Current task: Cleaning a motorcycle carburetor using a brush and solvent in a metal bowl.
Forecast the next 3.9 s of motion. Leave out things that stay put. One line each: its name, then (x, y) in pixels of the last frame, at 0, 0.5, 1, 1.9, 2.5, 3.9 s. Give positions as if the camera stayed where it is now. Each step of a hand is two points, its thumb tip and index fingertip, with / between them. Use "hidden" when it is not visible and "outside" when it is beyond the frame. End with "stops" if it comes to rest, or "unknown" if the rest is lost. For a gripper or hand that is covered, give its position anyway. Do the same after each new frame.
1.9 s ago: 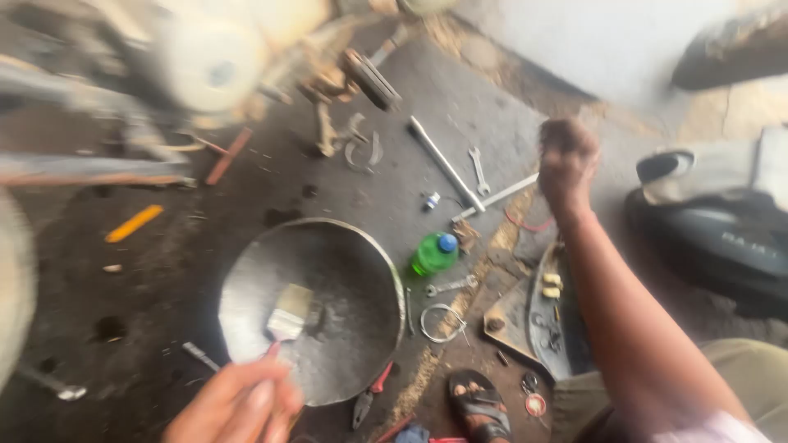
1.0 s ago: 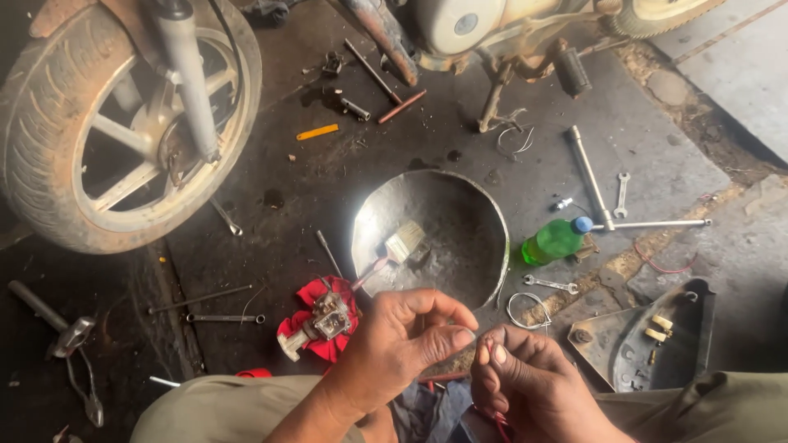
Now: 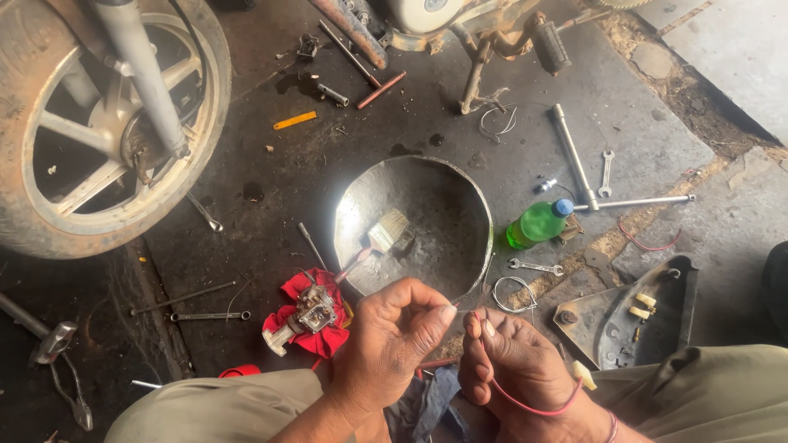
red wire with white connector: (542, 412) (527, 404) (541, 413) (533, 397) (526, 409) (509, 399)
left hand: (448, 314)/(447, 316) (448, 312)/(447, 313) (452, 327)/(450, 323) (443, 311)/(447, 307) (459, 329)/(460, 327) (422, 290)/(420, 298)
right hand: (486, 326)/(474, 337) (478, 344)/(454, 331) (488, 329)/(478, 333) (491, 313)/(482, 310) (478, 326)/(468, 312) (490, 318)/(486, 314)

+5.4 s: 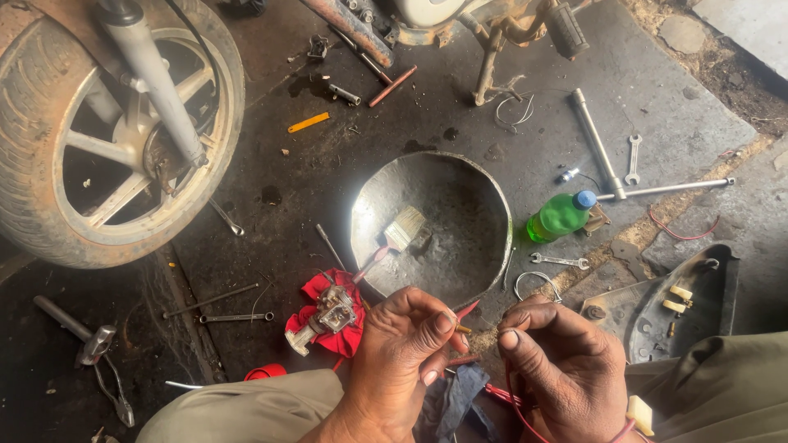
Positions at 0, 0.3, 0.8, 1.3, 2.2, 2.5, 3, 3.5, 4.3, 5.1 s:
red wire with white connector: (532, 428) (530, 427) (529, 424) (531, 425) (532, 427) (532, 428) (530, 428) (543, 431) (574, 432) (559, 429)
left hand: (448, 315)/(443, 319) (448, 317)/(443, 318) (451, 320)/(445, 322) (453, 321)/(447, 323) (454, 322)/(447, 324) (458, 323)/(451, 325) (461, 323)/(452, 323) (461, 328)/(458, 316) (455, 320)/(458, 316) (478, 336)/(477, 311)
right hand: (508, 338)/(506, 334) (507, 337)/(507, 331) (509, 339)/(510, 332) (513, 340)/(512, 335) (512, 341)/(510, 337) (510, 340)/(509, 336) (506, 339)/(505, 338) (509, 333)/(506, 323) (516, 325)/(507, 324) (508, 330)/(502, 312)

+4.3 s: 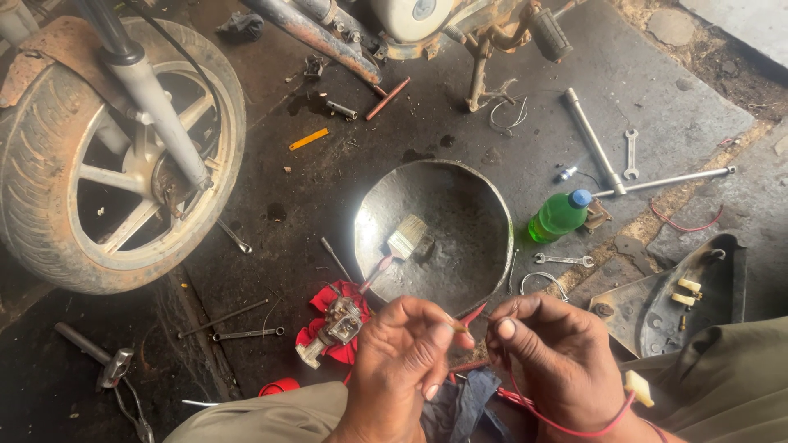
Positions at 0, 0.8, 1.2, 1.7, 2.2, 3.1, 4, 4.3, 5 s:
red wire with white connector: (569, 432) (553, 429) (542, 429) (429, 283) (507, 349) (468, 361) hidden hidden (481, 379)
left hand: (444, 326)/(447, 321) (467, 341)/(467, 316) (459, 337)/(464, 332) (439, 326)/(443, 321) (460, 339)/(466, 331) (458, 341)/(462, 339) (456, 337)/(461, 334) (457, 344)/(460, 343) (454, 351)/(454, 315)
right hand: (507, 327)/(499, 327) (499, 333)/(493, 315) (493, 331)/(484, 314) (492, 400)/(502, 385) (462, 351)/(466, 320) (483, 329)/(480, 305) (475, 341)/(468, 327) (478, 341)/(472, 336) (492, 340)/(486, 332)

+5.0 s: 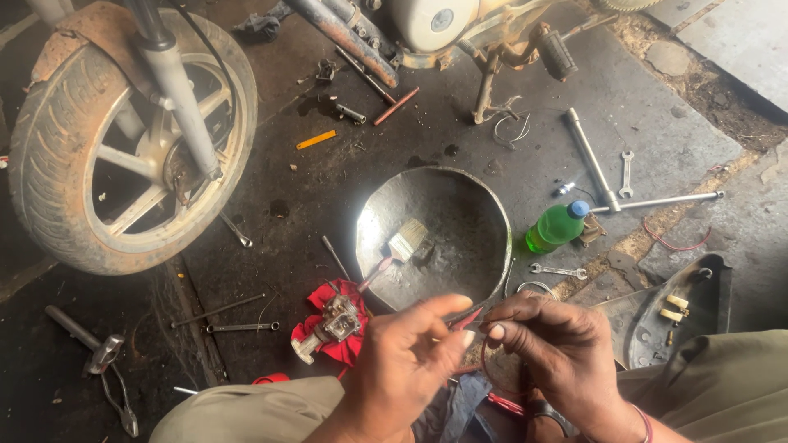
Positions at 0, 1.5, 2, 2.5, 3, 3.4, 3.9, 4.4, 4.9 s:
left hand: (461, 338)/(462, 305) (458, 324)/(462, 309) (462, 322)/(459, 306) (459, 323)/(455, 304) (460, 326)/(454, 304) (461, 326)/(454, 306) (459, 325)/(454, 306) (456, 324)/(458, 306) (452, 321)/(460, 308)
right hand: (497, 331)/(491, 324) (507, 341)/(508, 332) (505, 340)/(507, 330) (503, 342)/(501, 332) (500, 340)/(500, 332) (502, 339)/(502, 331) (499, 342)/(499, 334) (494, 343)/(494, 338) (494, 339)/(487, 328)

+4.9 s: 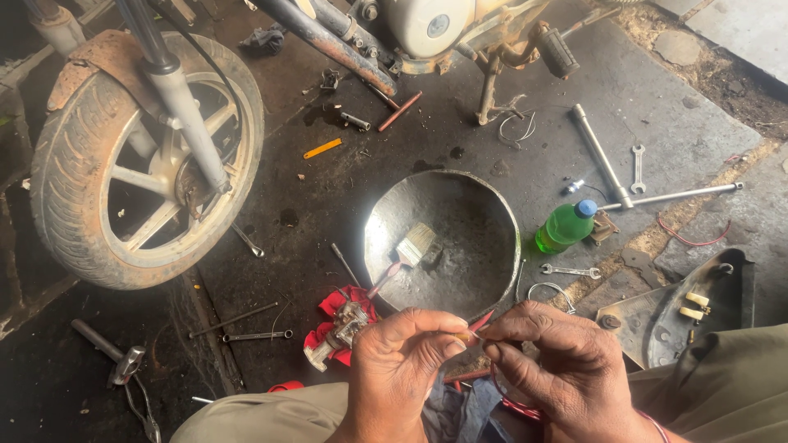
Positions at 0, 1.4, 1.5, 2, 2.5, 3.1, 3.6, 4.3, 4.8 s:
left hand: (452, 336)/(460, 322) (463, 338)/(465, 328) (464, 339)/(466, 329) (458, 332)/(465, 324) (458, 336)/(463, 326) (462, 336)/(462, 325) (460, 335)/(462, 325) (470, 348)/(469, 330) (479, 345)/(476, 325)
right hand: (496, 355)/(489, 343) (490, 351)/(482, 339) (491, 352)/(483, 336) (489, 340)/(476, 340) (487, 342)/(479, 344) (489, 339)/(477, 339) stops

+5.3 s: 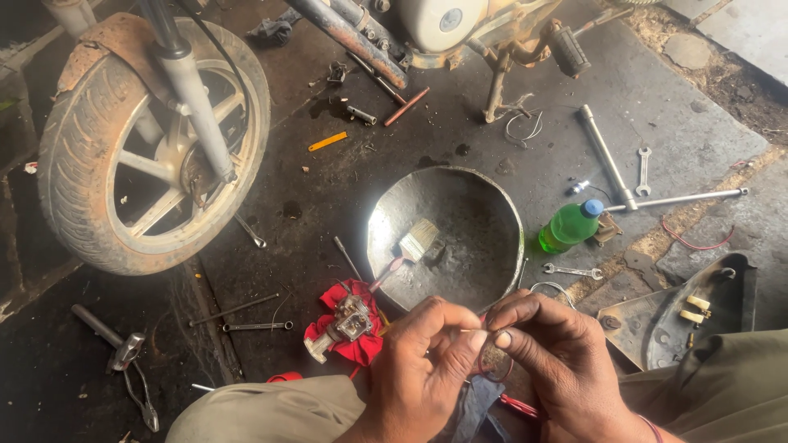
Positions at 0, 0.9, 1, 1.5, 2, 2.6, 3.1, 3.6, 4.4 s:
red wire with white connector: (495, 378) (487, 358) (485, 361) (480, 385) (480, 387) (506, 359) (486, 366) (492, 381) (495, 365)
left hand: (481, 330)/(474, 336) (427, 312)/(438, 307) (431, 316)/(447, 312) (484, 336)/(476, 316) (473, 338)/(468, 333) (439, 331)/(438, 328) (479, 341)/(474, 316) (477, 337)/(471, 323) (466, 342)/(462, 333)
right hand: (498, 338)/(494, 331) (505, 324)/(504, 316) (503, 324)/(502, 313) (494, 331)/(488, 324) (491, 334)/(482, 326) (515, 312)/(507, 313) (497, 330)/(490, 324) (492, 338)/(483, 327) (505, 332)/(497, 326)

